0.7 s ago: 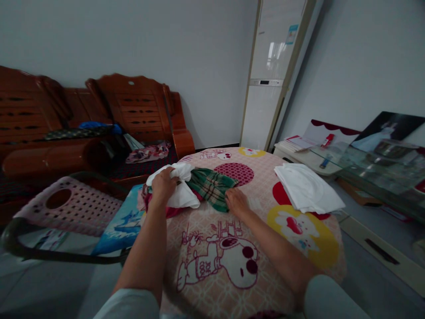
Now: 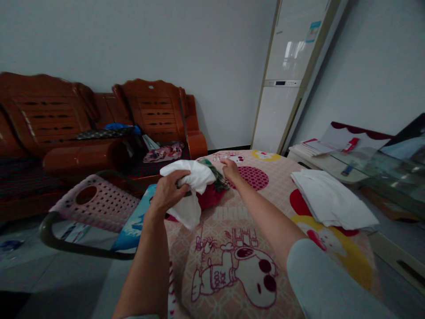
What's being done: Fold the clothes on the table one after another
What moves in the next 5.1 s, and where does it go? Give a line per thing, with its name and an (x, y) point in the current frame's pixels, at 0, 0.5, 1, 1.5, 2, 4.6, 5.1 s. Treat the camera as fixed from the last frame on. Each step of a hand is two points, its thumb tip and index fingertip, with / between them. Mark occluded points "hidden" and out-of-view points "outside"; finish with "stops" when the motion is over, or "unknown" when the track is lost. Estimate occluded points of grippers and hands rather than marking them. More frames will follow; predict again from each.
white T-shirt with colorful print: (189, 186) (193, 195) (184, 191) (190, 198) stops
plain white garment: (332, 200) (332, 200) (327, 194) (323, 190) (257, 194) (252, 199) (260, 204)
left hand: (190, 184)/(191, 174) (217, 180)/(216, 175) (197, 184)/(200, 178) (238, 191)/(242, 185) (243, 195)/(242, 180) (222, 178)/(227, 174) (257, 210)/(254, 199)
right hand: (221, 166)/(216, 163) (301, 186)/(297, 180) (343, 202)/(343, 201) (337, 185)/(331, 184) (268, 185)/(265, 186) (303, 184)/(299, 184) (289, 189)/(286, 189)

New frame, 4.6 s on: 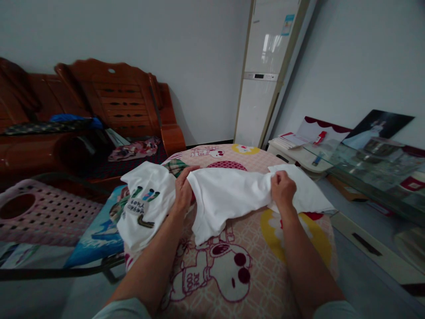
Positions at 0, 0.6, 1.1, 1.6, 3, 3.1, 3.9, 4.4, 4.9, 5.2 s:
plain white garment: (227, 195) (237, 198) (187, 155) hidden (166, 196) stops
white T-shirt with black lettering: (307, 190) (307, 190) (307, 190) (307, 190) (249, 199) (246, 200) (219, 191) (232, 200) (215, 175) (152, 154)
left hand: (195, 175)/(201, 170) (235, 205)/(232, 195) (161, 136)/(161, 139) unknown
right hand: (276, 177)/(274, 177) (264, 182)/(262, 182) (264, 182)/(262, 180) (263, 185)/(261, 182) (230, 209)/(235, 218) (228, 211)/(234, 221) (257, 198)/(254, 196) (257, 195)/(249, 191) (255, 195)/(253, 188) (253, 196)/(251, 188)

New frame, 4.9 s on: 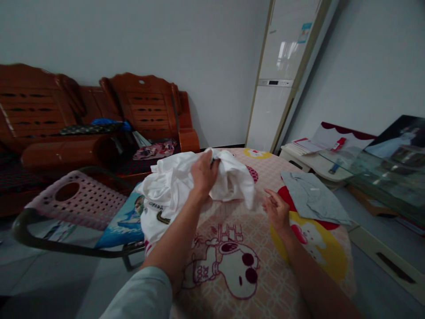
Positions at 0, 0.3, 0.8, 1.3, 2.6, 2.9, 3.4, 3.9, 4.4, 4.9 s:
white T-shirt with black lettering: (227, 175) (173, 153) (178, 169) (173, 170) stops
gray T-shirt with cartoon print: (313, 197) (313, 197) (313, 197) (310, 192) (250, 209) (250, 201) (251, 203) (264, 202) (259, 202) (258, 204)
left hand: (216, 161)/(215, 157) (175, 152)/(171, 150) (173, 167)/(166, 161) (230, 198)/(235, 194) unknown
right hand: (265, 198)/(264, 191) (263, 199)/(261, 191) (288, 195)/(284, 194) (323, 206)/(321, 205) (251, 204)/(249, 206) (250, 204)/(248, 205) (257, 201)/(251, 201) (299, 199)/(293, 197) (277, 195)/(281, 187) (293, 196)/(290, 194)

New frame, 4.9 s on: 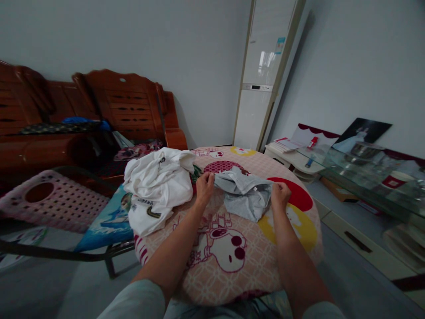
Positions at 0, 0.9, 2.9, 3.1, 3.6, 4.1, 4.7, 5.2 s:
gray T-shirt with cartoon print: (244, 192) (239, 192) (238, 189) (236, 189) (239, 185) (241, 190) (244, 186) (245, 178)
left hand: (213, 174)/(213, 183) (210, 188)/(214, 175) (213, 192)/(219, 189) (212, 187)/(216, 183) (211, 178)/(211, 180) (214, 193)/(221, 187) (217, 182)/(216, 179) (216, 168)/(209, 155)
right hand: (274, 185)/(272, 184) (246, 199)/(249, 182) (254, 197)/(251, 190) (258, 193)/(255, 191) (270, 186)/(270, 182) (266, 189)/(263, 186) (275, 186)/(274, 180) (271, 170)/(279, 155)

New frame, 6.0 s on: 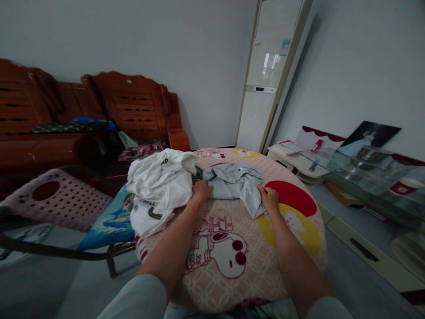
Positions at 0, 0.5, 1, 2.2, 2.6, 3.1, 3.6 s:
left hand: (211, 187)/(207, 188) (214, 185)/(210, 189) (223, 190)/(222, 190) (222, 192)/(228, 184) (218, 193)/(226, 188) (219, 186)/(220, 184) (213, 182)/(213, 185)
right hand: (259, 187)/(260, 194) (248, 194)/(250, 194) (258, 190)/(256, 191) (252, 197)/(249, 194) (252, 200)/(249, 199) (267, 186)/(268, 182) (275, 183)/(280, 175)

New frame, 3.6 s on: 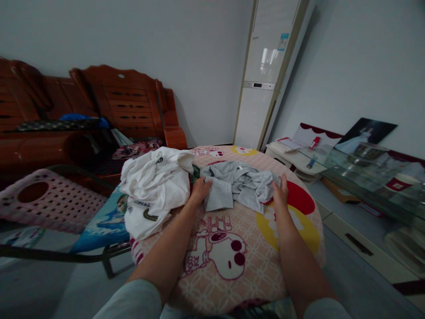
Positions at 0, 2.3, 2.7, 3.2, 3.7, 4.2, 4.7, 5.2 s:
gray T-shirt with cartoon print: (240, 184) (239, 185) (236, 199) (233, 199) (235, 185) (234, 188) (233, 189) (240, 189)
right hand: (273, 181)/(278, 173) (263, 186)/(264, 184) (274, 184)/(268, 182) (266, 182)/(267, 182) (261, 165)/(266, 151) (245, 190)/(250, 181) (255, 194)/(252, 195) (290, 186)/(288, 186)

